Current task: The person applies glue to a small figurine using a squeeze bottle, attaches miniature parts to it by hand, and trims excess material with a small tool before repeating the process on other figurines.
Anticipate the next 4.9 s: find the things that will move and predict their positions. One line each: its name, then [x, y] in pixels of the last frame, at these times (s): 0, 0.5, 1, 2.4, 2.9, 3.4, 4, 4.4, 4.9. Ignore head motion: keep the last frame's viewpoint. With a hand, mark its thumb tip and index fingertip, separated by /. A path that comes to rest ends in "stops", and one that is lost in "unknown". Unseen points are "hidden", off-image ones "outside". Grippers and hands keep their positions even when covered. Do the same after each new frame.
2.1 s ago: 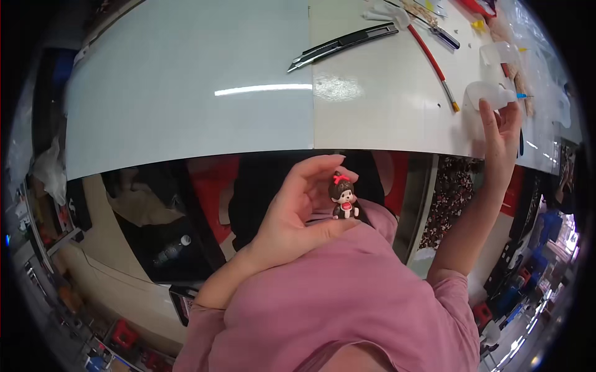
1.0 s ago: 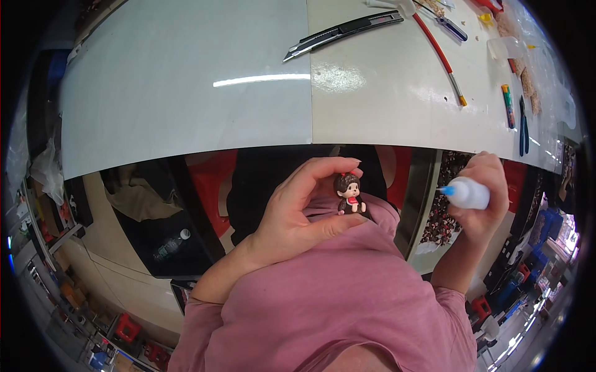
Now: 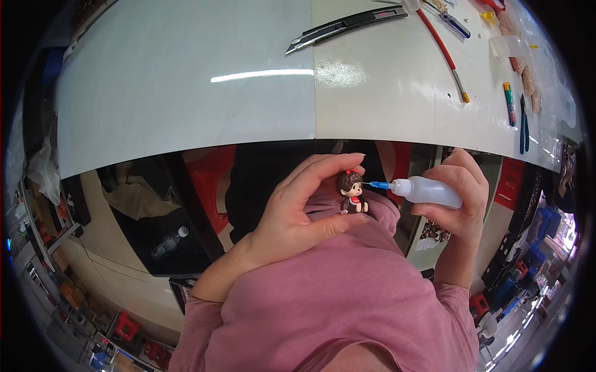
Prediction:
small brown monkey figurine with red bow: [352, 192] [354, 192] [355, 188] [363, 189] [368, 193] [367, 186] [361, 99] [356, 95] [360, 110]
translucent glue squeeze bottle with blue nozzle: [426, 192] [430, 193] [461, 186] [501, 80] [499, 74] stops
left hand: [363, 224]/[361, 157] [362, 224]/[363, 154] [362, 219]/[365, 150] [364, 222]/[362, 163] [372, 223]/[364, 167] [372, 218]/[355, 161] [374, 137]/[336, 59] [371, 137]/[331, 59] [371, 143]/[337, 72]
right hand: [409, 215]/[431, 174] [412, 214]/[434, 174] [436, 220]/[459, 168] [496, 84]/[500, 79] [381, 212]/[402, 169] [348, 195]/[386, 152] [338, 110]/[394, 47] [337, 108]/[387, 51] [337, 109]/[388, 71]

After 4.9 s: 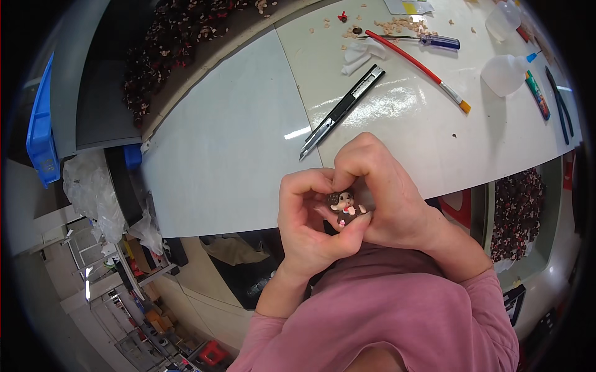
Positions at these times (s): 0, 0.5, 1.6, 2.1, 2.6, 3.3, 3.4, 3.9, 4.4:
small brown monkey figurine with red bow: [346, 206] [348, 208] [342, 208] [345, 206] [347, 210] [365, 204] [366, 203] [367, 210] [367, 212]
left hand: [368, 222]/[325, 182] [368, 225]/[330, 182] [367, 224]/[325, 185] [370, 221]/[328, 185] [372, 225]/[330, 188] [343, 196]/[366, 177] [344, 195]/[366, 176] [350, 199]/[371, 180] [351, 204]/[365, 181]
right hand: [333, 207]/[345, 182] [340, 205]/[352, 186] [334, 207]/[348, 188] [338, 206]/[348, 187] [338, 210]/[349, 195] [365, 203]/[369, 205] stops

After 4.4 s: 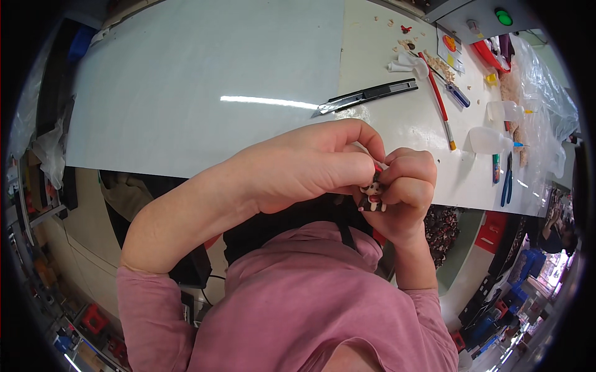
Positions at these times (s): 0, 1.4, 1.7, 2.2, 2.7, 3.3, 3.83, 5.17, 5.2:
left hand: [369, 178]/[384, 161] [370, 176]/[381, 161] [371, 176]/[381, 162] [370, 177]/[381, 162] [371, 176]/[380, 163] [369, 177]/[377, 162] [369, 175]/[378, 162] [369, 164]/[378, 157] [368, 164]/[377, 157]
right hand: [359, 180]/[388, 189] [353, 179]/[389, 189] [353, 180]/[390, 188] [351, 181]/[390, 190] [351, 181]/[390, 189] [352, 181]/[389, 189] [352, 180]/[389, 189] [345, 177]/[392, 189] [344, 177]/[392, 190]

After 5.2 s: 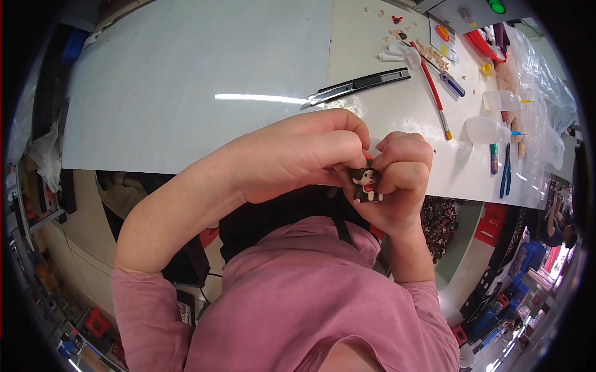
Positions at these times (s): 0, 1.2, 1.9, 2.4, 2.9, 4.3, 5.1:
small brown monkey figurine with red bow: [367, 181] [368, 184] [344, 245] [340, 245] [344, 239] stops
left hand: [361, 155]/[371, 148] [363, 164]/[372, 149] [338, 232]/[348, 211] [328, 227]/[340, 221] [332, 222]/[346, 216] [338, 237]/[348, 224] [337, 244]/[343, 218]
right hand: [338, 170]/[386, 181] [341, 168]/[387, 179] [332, 232]/[354, 240] [327, 248]/[351, 244] [334, 254]/[358, 236] [343, 252]/[353, 238] [348, 243]/[349, 210]

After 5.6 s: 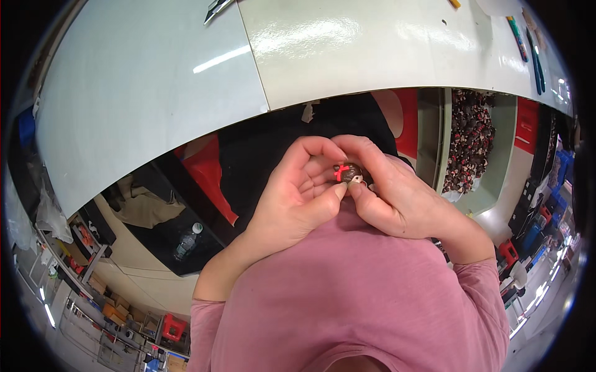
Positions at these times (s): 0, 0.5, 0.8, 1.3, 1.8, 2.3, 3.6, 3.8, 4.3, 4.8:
left hand: [343, 190]/[341, 152] [341, 192]/[338, 159] [341, 192]/[336, 157] [338, 191]/[336, 156] [338, 192]/[336, 154] [333, 183]/[336, 159] [331, 171]/[330, 145] [329, 170]/[329, 143] stops
right hand: [361, 186]/[339, 146] [361, 189]/[336, 150] [361, 188]/[336, 149] [364, 191]/[341, 154] [361, 187]/[339, 156] [358, 191]/[339, 157] [348, 218]/[341, 151] [346, 215]/[338, 151] [351, 212]/[341, 155] [354, 206]/[343, 154]

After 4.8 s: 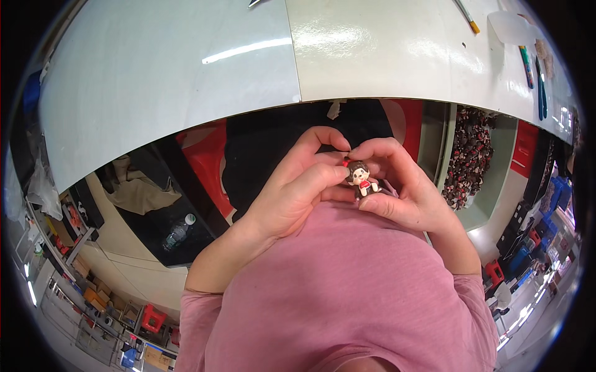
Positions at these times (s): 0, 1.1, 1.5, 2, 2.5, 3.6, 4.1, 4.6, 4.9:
small brown monkey figurine with red bow: [361, 179] [365, 173] [359, 169] [356, 167] [350, 167] [351, 161] [349, 159] [346, 160] [344, 161]
left hand: [344, 164]/[347, 144] [349, 159]/[349, 142] [348, 155]/[343, 141] [345, 152]/[339, 137] [335, 142]/[336, 135] [329, 138]/[341, 132] [330, 137]/[343, 136] [326, 133]/[343, 137] [326, 129]/[345, 140]
right hand: [364, 206]/[357, 155] [367, 198]/[363, 148] [364, 193]/[359, 142] [362, 188]/[356, 146] [360, 185]/[362, 158] [371, 165]/[369, 152] [371, 163]/[366, 152] stops

